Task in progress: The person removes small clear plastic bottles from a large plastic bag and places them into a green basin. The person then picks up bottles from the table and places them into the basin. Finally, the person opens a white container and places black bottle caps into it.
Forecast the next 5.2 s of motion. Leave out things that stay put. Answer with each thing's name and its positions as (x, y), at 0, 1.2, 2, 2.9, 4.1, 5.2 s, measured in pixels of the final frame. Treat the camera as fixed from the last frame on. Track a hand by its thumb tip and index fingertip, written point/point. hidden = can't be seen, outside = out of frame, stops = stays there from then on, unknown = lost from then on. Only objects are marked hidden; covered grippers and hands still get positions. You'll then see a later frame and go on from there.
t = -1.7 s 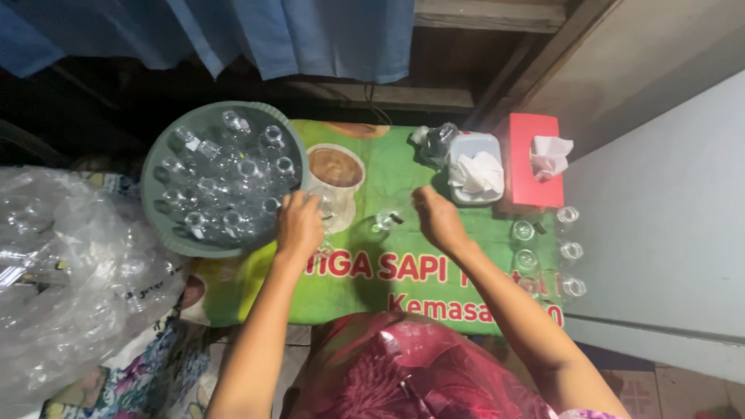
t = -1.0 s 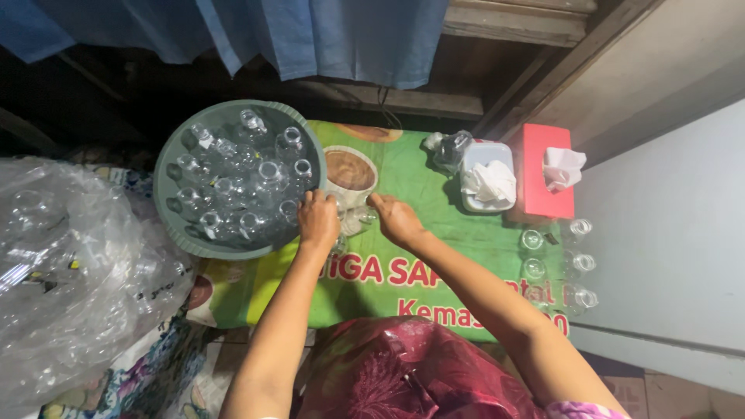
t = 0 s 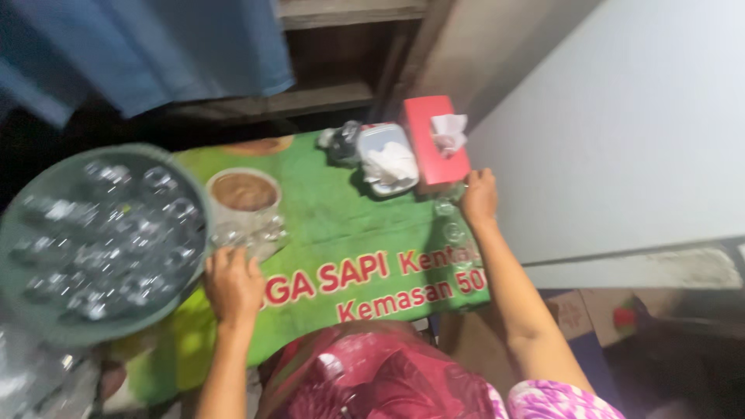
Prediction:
small clear plastic bottle: (454, 200) (258, 264) (293, 255) stops
small clear plastic bottle: (464, 260) (464, 260) (486, 242) (327, 218) (320, 226) (323, 210)
left hand: (254, 262)/(246, 251) (233, 280)/(230, 268) (361, 260)/(358, 250) (326, 279)/(315, 268) (321, 276)/(311, 265) (325, 262)/(328, 255)
right hand: (468, 186)/(468, 180) (277, 271)/(265, 269) (497, 237)/(504, 227) (355, 215)/(345, 209) (327, 210)/(323, 196) (410, 209)/(408, 196)

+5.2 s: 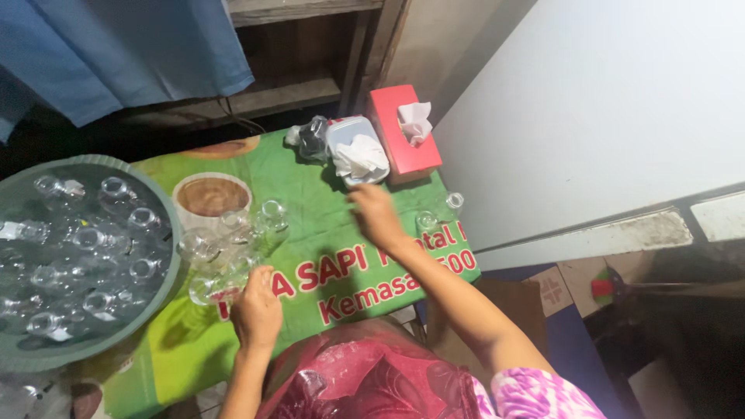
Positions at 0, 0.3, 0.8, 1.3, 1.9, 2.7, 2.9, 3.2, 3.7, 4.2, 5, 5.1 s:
crumpled white tissue: (360, 158) (360, 158) (360, 158) (360, 158) (360, 158) (345, 182) (358, 203) (364, 205) (342, 203) (358, 212) (361, 222) (349, 224)
small clear plastic bottle: (439, 212) (445, 211) (375, 227) (276, 255) stops
left hand: (267, 277)/(271, 269) (323, 273)/(326, 263) (322, 289)/(320, 283) (274, 305)/(272, 297) (289, 295)/(291, 289) (332, 268)/(331, 264) (342, 214)/(326, 205) (339, 209)/(327, 192) (359, 207)/(354, 198) (337, 211)/(340, 200) (345, 219)/(338, 204) (343, 220)/(336, 206)
right hand: (355, 212)/(351, 199) (461, 208)/(465, 195) (390, 221)/(386, 213) (282, 258)/(271, 253) (346, 212)/(348, 191) (354, 176)/(351, 169) (383, 198)/(370, 189) (398, 205)/(391, 195) (369, 231)/(362, 205) (395, 199)/(390, 193) (373, 211)/(371, 204) (364, 223)/(363, 215)

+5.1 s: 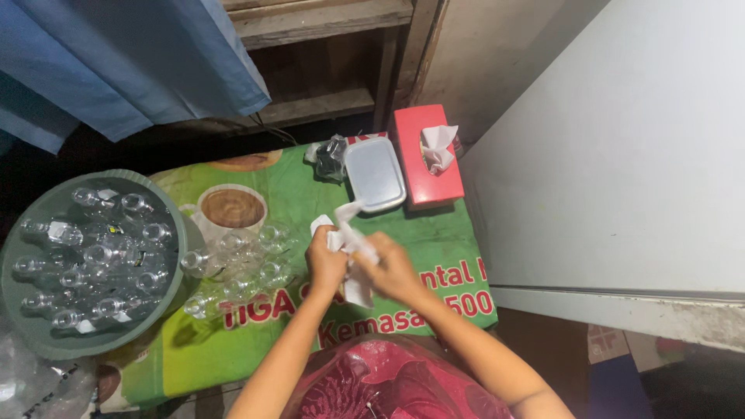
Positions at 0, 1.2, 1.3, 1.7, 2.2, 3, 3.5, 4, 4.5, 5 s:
red tissue box: (430, 156) (430, 156) (430, 156) (430, 156) (430, 156) (431, 162) (431, 158) (457, 154) (420, 158) (408, 154)
white plastic container: (375, 177) (375, 177) (375, 177) (375, 177) (375, 177) (376, 183) (378, 181) (398, 179) (383, 185) (383, 185)
translucent white container lid: (375, 173) (375, 173) (375, 173) (375, 173) (375, 173) (377, 179) (378, 178) (398, 177) (383, 178) (383, 178)
crumpled white tissue: (350, 249) (337, 284) (401, 245) (402, 233) (486, 227) (410, 252) stops
small plastic bag of black caps: (329, 158) (329, 158) (329, 158) (329, 158) (329, 158) (329, 158) (329, 158) (329, 158) (342, 152) (368, 214)
left hand: (342, 247)/(336, 232) (327, 357)/(322, 329) (320, 358)/(314, 325) (328, 351)/(323, 315) (331, 348)/(321, 314) (371, 209)/(347, 198) (371, 209)/(354, 188) (390, 206)/(373, 186) (355, 168)/(342, 141) (376, 226)/(352, 208)
right hand: (355, 257)/(357, 248) (353, 302)/(347, 296) (409, 267)/(411, 249) (395, 257)/(390, 242) (475, 229)/(478, 215) (443, 183)/(451, 189) (439, 169)/(459, 165) (469, 163)/(485, 158) (437, 164)/(454, 148) (430, 236)/(436, 225)

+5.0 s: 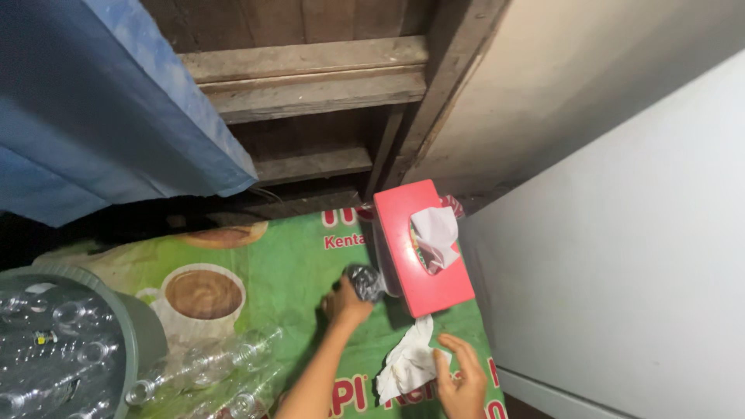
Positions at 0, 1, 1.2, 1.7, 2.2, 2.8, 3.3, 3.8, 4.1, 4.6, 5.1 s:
small plastic bag of black caps: (362, 283) outside outside outside outside outside outside outside outside outside outside
left hand: (370, 304)/(343, 279) outside outside outside outside (326, 413)/(333, 398) (301, 408)/(308, 417) outside/(338, 418) (294, 417)/(310, 415) (307, 409)/(320, 404) (285, 410)/(301, 408)
right hand: (435, 348)/(442, 334) outside outside outside (385, 393)/(376, 389) (373, 399)/(372, 394) (382, 392)/(366, 382) (388, 382)/(372, 383) (384, 382)/(370, 378) outside/(353, 401) (407, 378)/(392, 366)

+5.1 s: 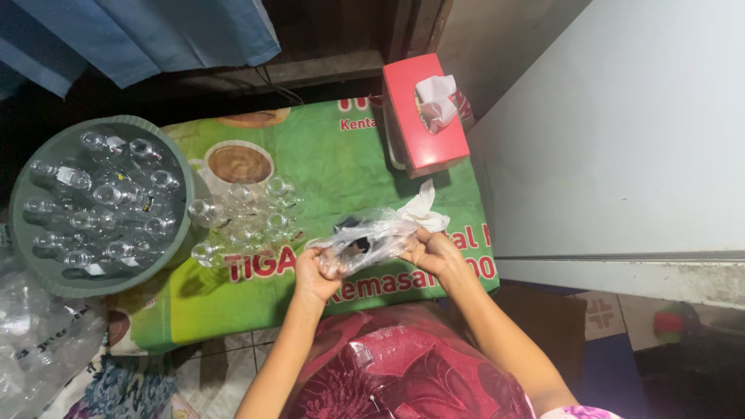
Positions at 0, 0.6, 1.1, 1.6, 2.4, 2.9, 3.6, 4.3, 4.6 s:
red tissue box: (425, 113) (425, 113) (425, 113) (430, 110) (382, 127) (335, 143) stops
white plastic container: (395, 148) (395, 148) (395, 148) (395, 148) (395, 148) (395, 148) (416, 141) (422, 165) (421, 222)
translucent white container lid: (395, 142) (395, 142) (395, 142) (395, 142) (395, 142) (395, 142) (416, 138) (421, 163) (421, 220)
small plastic bag of black caps: (364, 242) (361, 255) (378, 261) (386, 236) (379, 243) (371, 244) (320, 288) (325, 264) (324, 288)
left hand: (318, 244)/(331, 242) (319, 238)/(327, 242) (354, 255)/(361, 236) (355, 257)/(353, 223) (351, 271)/(341, 239) (349, 278)/(339, 245) (340, 278)/(334, 255) (363, 252)/(359, 242) (348, 212)/(354, 202)
right hand: (418, 228)/(405, 220) (383, 254)/(378, 250) (389, 244)/(382, 246) (425, 170)/(424, 178) (390, 171)/(388, 174) (345, 177)/(344, 184) (412, 152)/(414, 158) (440, 185)/(441, 187) (467, 220)/(473, 217)

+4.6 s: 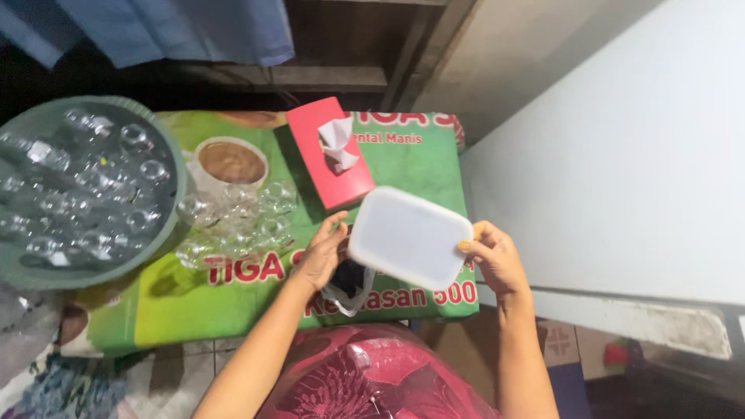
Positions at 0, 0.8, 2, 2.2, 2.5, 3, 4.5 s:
white plastic container: (410, 240) (369, 268) (336, 300) (334, 301) (334, 293) (299, 263) (379, 266)
translucent white container lid: (410, 237) (368, 267) (341, 310) (336, 322) (351, 372) (433, 219) (407, 245)
small plastic bag of black caps: (348, 283) (348, 283) (348, 283) (348, 283) (348, 283) (348, 283) (322, 244)
left hand: (344, 226)/(349, 216) (316, 248)/(328, 219) (320, 245)/(348, 246) (317, 245)/(346, 246) (315, 243)/(344, 245) (250, 241)/(281, 226) (316, 269)/(311, 231)
right hand: (461, 243)/(467, 240) (419, 244)/(418, 242) (339, 267)/(348, 234) (345, 271)/(351, 241) (397, 329)/(409, 304) (439, 239)/(445, 235) (395, 267)/(404, 249)

